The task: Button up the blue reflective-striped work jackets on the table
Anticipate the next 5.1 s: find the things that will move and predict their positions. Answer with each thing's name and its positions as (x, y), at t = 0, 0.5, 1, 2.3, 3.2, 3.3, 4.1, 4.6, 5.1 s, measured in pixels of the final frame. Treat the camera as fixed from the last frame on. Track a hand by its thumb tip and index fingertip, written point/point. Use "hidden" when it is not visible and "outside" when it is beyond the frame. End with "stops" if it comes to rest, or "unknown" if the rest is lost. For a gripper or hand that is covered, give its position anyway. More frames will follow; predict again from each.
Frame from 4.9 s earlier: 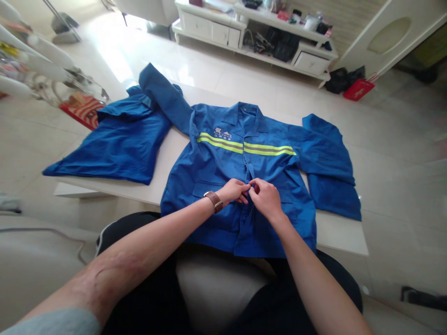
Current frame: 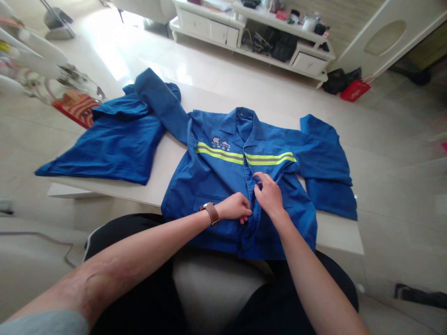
left hand: (252, 214)/(248, 217) (243, 191)/(247, 186) (239, 206)/(246, 192) (247, 185)/(249, 179) (253, 178)/(243, 173) (252, 178)/(244, 173) (247, 184)/(248, 172) (249, 181)/(247, 173) (245, 183)/(247, 175)
right hand: (258, 185)/(252, 176) (261, 186)/(254, 185) (248, 192)/(253, 191) (258, 185)/(255, 184) (254, 180)/(253, 180) stops

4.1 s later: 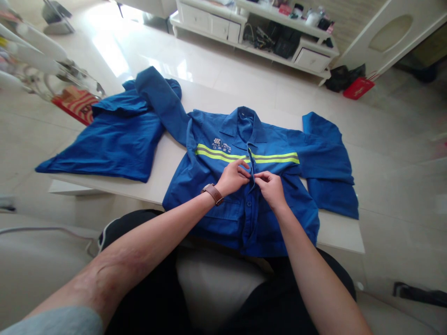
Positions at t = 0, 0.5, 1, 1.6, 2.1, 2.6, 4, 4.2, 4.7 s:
left hand: (249, 182)/(249, 170) (250, 179)/(248, 171) (246, 181)/(248, 173) (254, 178)/(251, 184) (252, 181)/(248, 185) (253, 179)/(253, 183) (250, 180)/(251, 182) (248, 182)/(250, 185) (257, 191)/(247, 196)

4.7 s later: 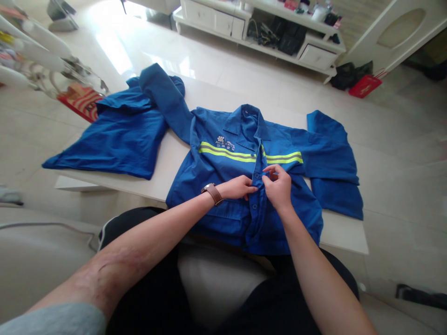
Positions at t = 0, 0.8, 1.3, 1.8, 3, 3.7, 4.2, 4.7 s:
blue work jacket with reflective stripes: (254, 176) (249, 186) (249, 185) (248, 184) (252, 182) stops
left hand: (260, 190)/(250, 195) (244, 193)/(243, 196) (239, 198)/(235, 199) (242, 186)/(245, 182) (252, 176)/(256, 175) (259, 172)/(255, 175) (256, 172)/(255, 174) (256, 176)/(254, 174)
right hand: (266, 176)/(263, 172) (255, 192)/(254, 191) (265, 181)/(258, 177) (258, 184)/(252, 177) (259, 175)/(254, 175) stops

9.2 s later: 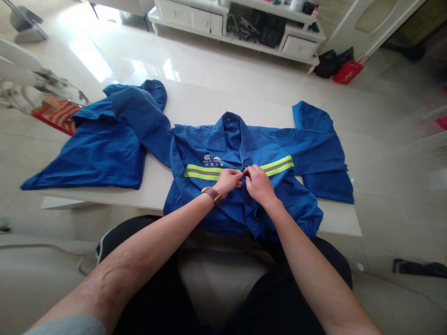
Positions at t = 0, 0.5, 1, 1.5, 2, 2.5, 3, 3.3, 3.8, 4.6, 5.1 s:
left hand: (247, 173)/(243, 178) (244, 171)/(243, 174) (244, 171)/(242, 174) (246, 168)/(246, 172) (248, 170)/(246, 174) (249, 168)/(248, 173) (245, 171)/(244, 173) (245, 170)/(244, 172) (248, 175)/(247, 178) (248, 169)/(248, 170) (248, 170)/(246, 169)
right hand: (248, 177)/(242, 175) (249, 175)/(243, 173) (248, 176)/(241, 174) (251, 172)/(245, 166) (251, 172)/(245, 167) (250, 170)/(247, 169) (249, 172)/(244, 172) (249, 172)/(244, 168) (250, 170)/(247, 172) (255, 165)/(255, 165) (255, 167)/(255, 168)

